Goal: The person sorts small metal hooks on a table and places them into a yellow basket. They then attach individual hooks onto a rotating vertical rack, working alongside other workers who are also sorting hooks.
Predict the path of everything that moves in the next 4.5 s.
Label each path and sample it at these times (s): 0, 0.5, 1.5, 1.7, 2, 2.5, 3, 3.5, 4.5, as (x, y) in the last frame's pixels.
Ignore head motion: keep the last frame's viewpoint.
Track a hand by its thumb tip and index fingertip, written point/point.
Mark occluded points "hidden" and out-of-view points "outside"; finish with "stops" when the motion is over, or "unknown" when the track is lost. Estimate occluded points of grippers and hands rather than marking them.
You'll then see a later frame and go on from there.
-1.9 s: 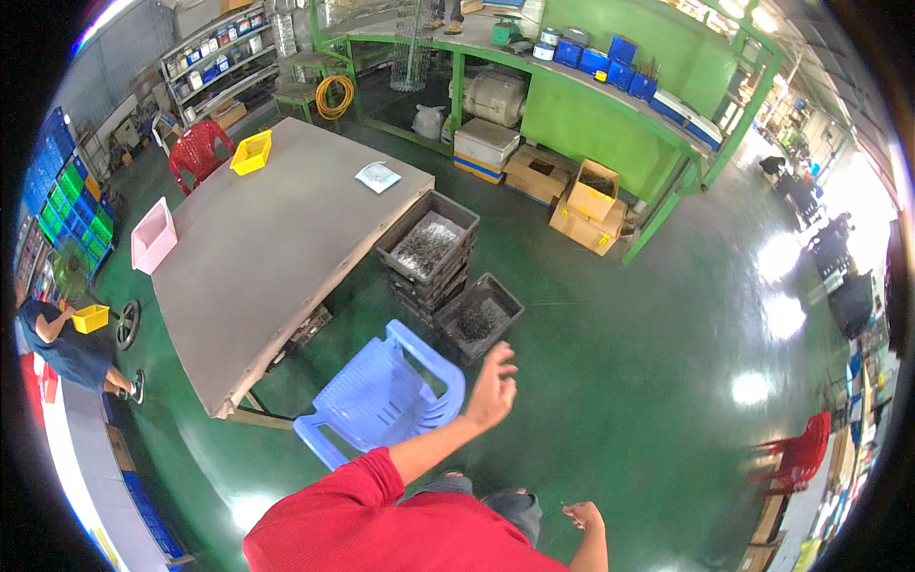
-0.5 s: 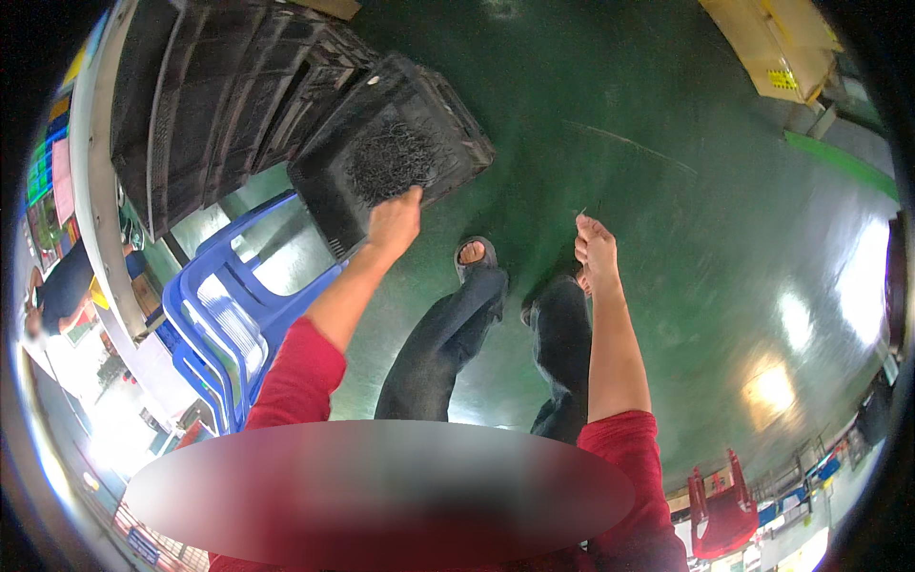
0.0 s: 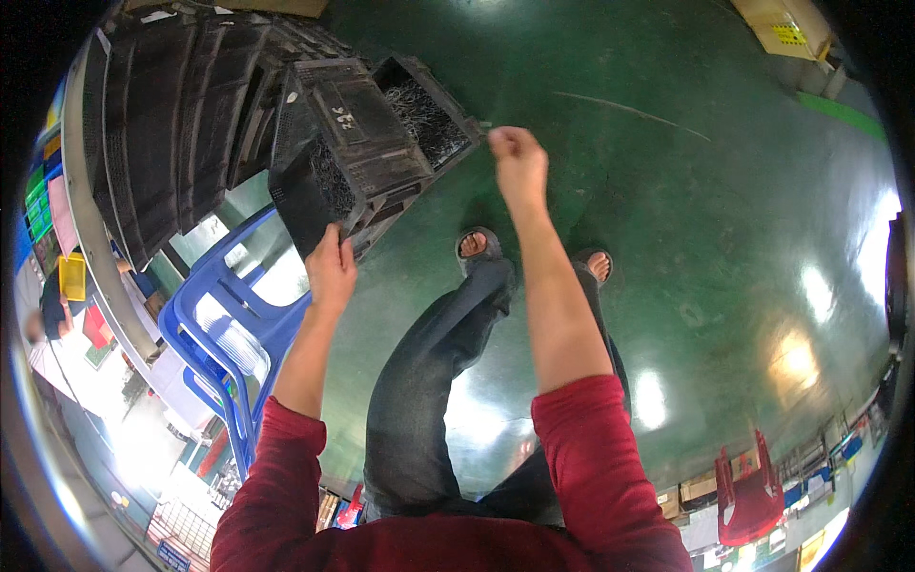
black plastic crate of wire hooks: (343, 154) (375, 156) (304, 189) (304, 189) (304, 189) (304, 189) (304, 189) hidden hidden
left hand: (345, 240)/(340, 230) (435, 207)/(437, 187) (168, 339)/(155, 335) (113, 418)/(97, 434) (92, 315)/(71, 307) (187, 288)/(196, 256) unknown
right hand: (502, 134)/(506, 136) (466, 151)/(487, 142) (97, 417)/(124, 380) (141, 513)/(118, 462) unknown

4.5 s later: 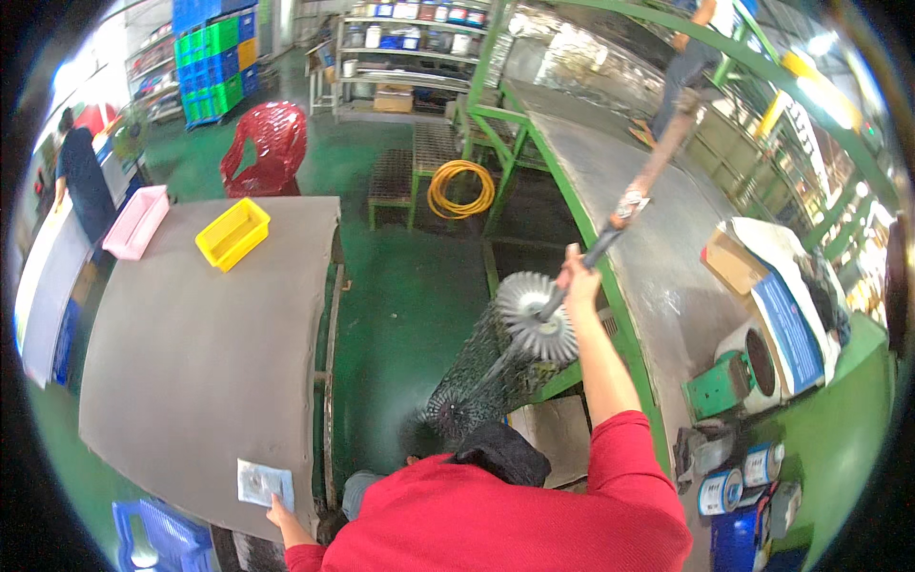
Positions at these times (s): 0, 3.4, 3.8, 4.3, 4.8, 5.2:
light blue folded pad: (265, 483) (243, 462) stops
tall metal hook rack: (500, 357) hidden (94, 442) (101, 463) (109, 463) (111, 463)

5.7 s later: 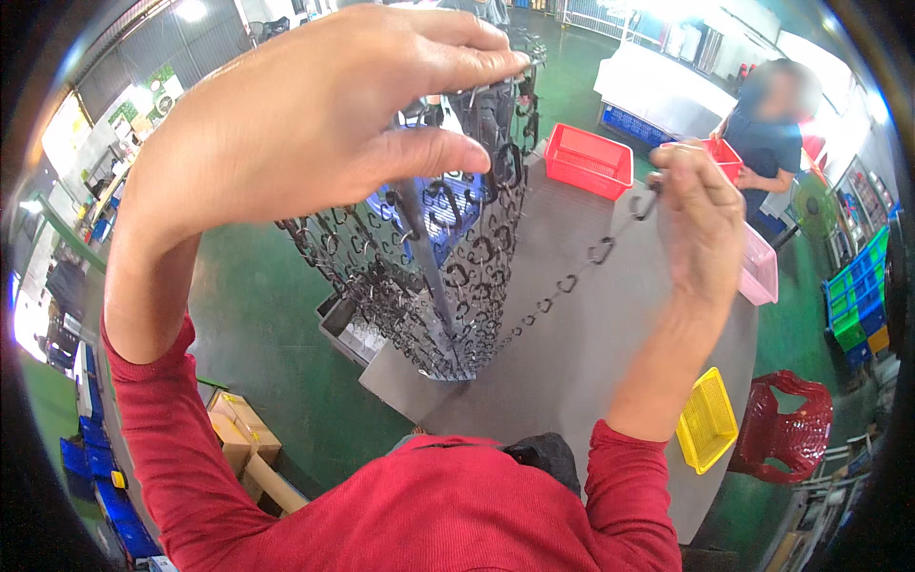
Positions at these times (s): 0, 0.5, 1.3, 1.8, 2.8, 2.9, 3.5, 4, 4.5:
tall metal hook rack: (426, 250) (430, 256) (450, 248) (458, 256) (446, 233) (442, 229) (417, 239) (427, 238) (434, 253)
string of black metal hooks: (579, 275) (578, 376) (578, 376) (578, 376) hidden hidden hidden hidden hidden
string of black metal hooks: hidden hidden (561, 191) (587, 264) (574, 339) (574, 339) hidden hidden hidden
string of black metal hooks: hidden hidden hidden hidden (542, 179) (539, 178) (661, 296) hidden hidden
string of black metal hooks: hidden hidden hidden hidden hidden hidden hidden (531, 186) (544, 205)
left hand: (446, 159)/(525, 65) (467, 160)/(539, 50) (475, 189)/(561, 91) (479, 175)/(562, 90) (458, 165)/(547, 72) (455, 163)/(545, 69) (480, 119)/(553, 38) (437, 158)/(528, 74) (476, 169)/(556, 88)
right hand: (683, 161)/(662, 153) (651, 156)/(646, 125) (574, 130)/(561, 113) (665, 151)/(653, 136) (547, 115)/(535, 100) (549, 114)/(539, 98) (722, 212)/(728, 201) (536, 120)/(519, 108) (569, 125)/(558, 110)

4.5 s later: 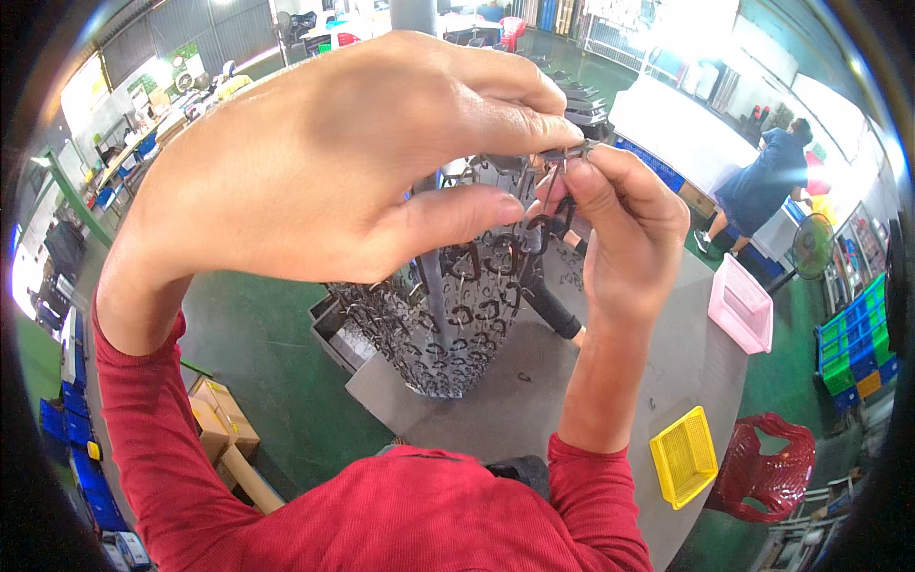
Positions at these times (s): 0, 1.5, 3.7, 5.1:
tall metal hook rack: (432, 286) (413, 281) (385, 288) (412, 272)
left hand: (479, 208)/(565, 132) (470, 186)/(535, 97) (589, 140)/(669, 82) (481, 140)/(544, 66)
right hand: (572, 166)/(563, 151) (591, 186)/(581, 155) (584, 155)/(580, 129) (665, 217)/(672, 195)

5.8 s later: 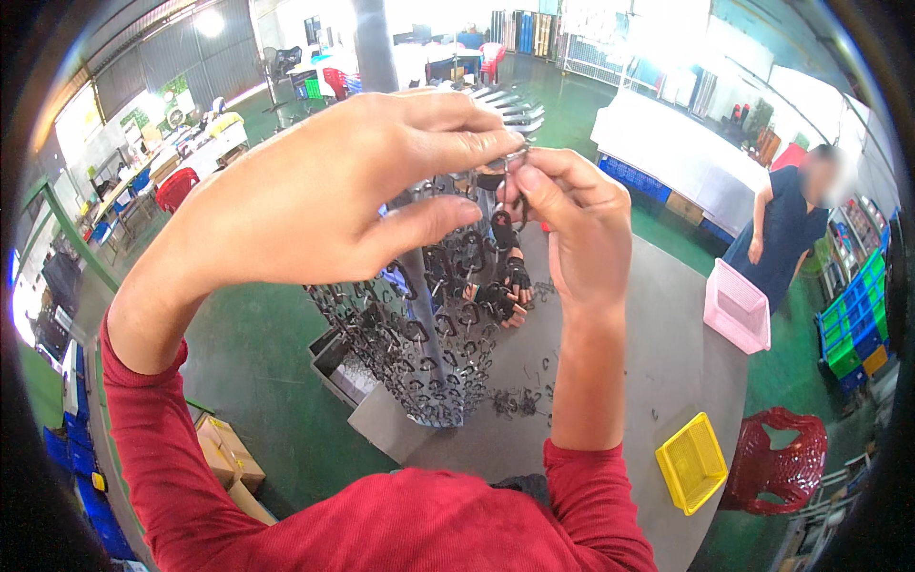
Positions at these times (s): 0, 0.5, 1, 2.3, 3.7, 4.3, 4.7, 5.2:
tall metal hook rack: (417, 293) (410, 294) (402, 310) (409, 321) (397, 306) (404, 313) (419, 316) (404, 314)
string of black metal hooks: (516, 229) (581, 366) hidden hidden hidden hidden hidden hidden
string of black metal hooks: hidden hidden hidden hidden hidden (499, 258) (533, 297) hidden
left hand: (447, 217)/(514, 144) (459, 192)/(519, 114) (425, 237)/(508, 161) (428, 229)/(508, 147) (425, 211)/(497, 126) (418, 234)/(489, 153) (454, 231)/(542, 155) (455, 211)/(501, 132)
right hand: (523, 171)/(511, 164) (672, 244)/(684, 225) (518, 194)/(506, 180) (518, 182)/(503, 167) (651, 195)/(641, 178) (507, 194)/(492, 181) (585, 189)/(572, 174) (604, 211)/(605, 187)

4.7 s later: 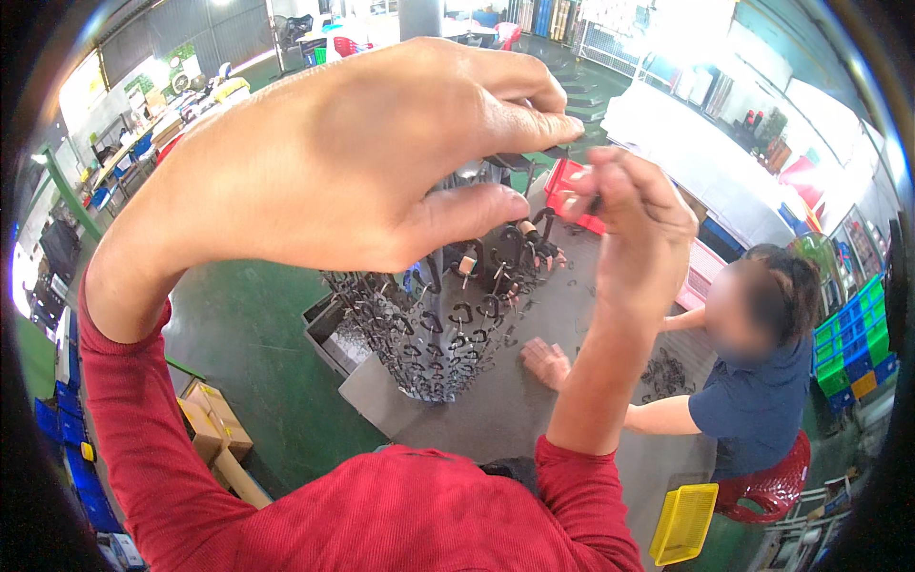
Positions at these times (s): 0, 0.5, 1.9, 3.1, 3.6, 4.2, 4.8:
tall metal hook rack: (429, 283) (411, 281) (422, 278) (430, 279) (420, 283) (412, 298) (495, 297)
string of black metal hooks: hidden hidden hidden hidden (524, 221) (577, 302) hidden
left hand: (471, 196)/(568, 126) (472, 176)/(526, 100) (478, 172)/(535, 98) (485, 173)/(548, 101) (442, 205)/(530, 131) (447, 198)/(530, 121) (444, 191)/(497, 106)
right hand: (605, 167)/(592, 151) (617, 193)/(620, 169) (621, 199)/(626, 168) (667, 220)/(678, 195) (546, 169)/(526, 161) (674, 209)/(662, 197) (514, 171)/(499, 171)

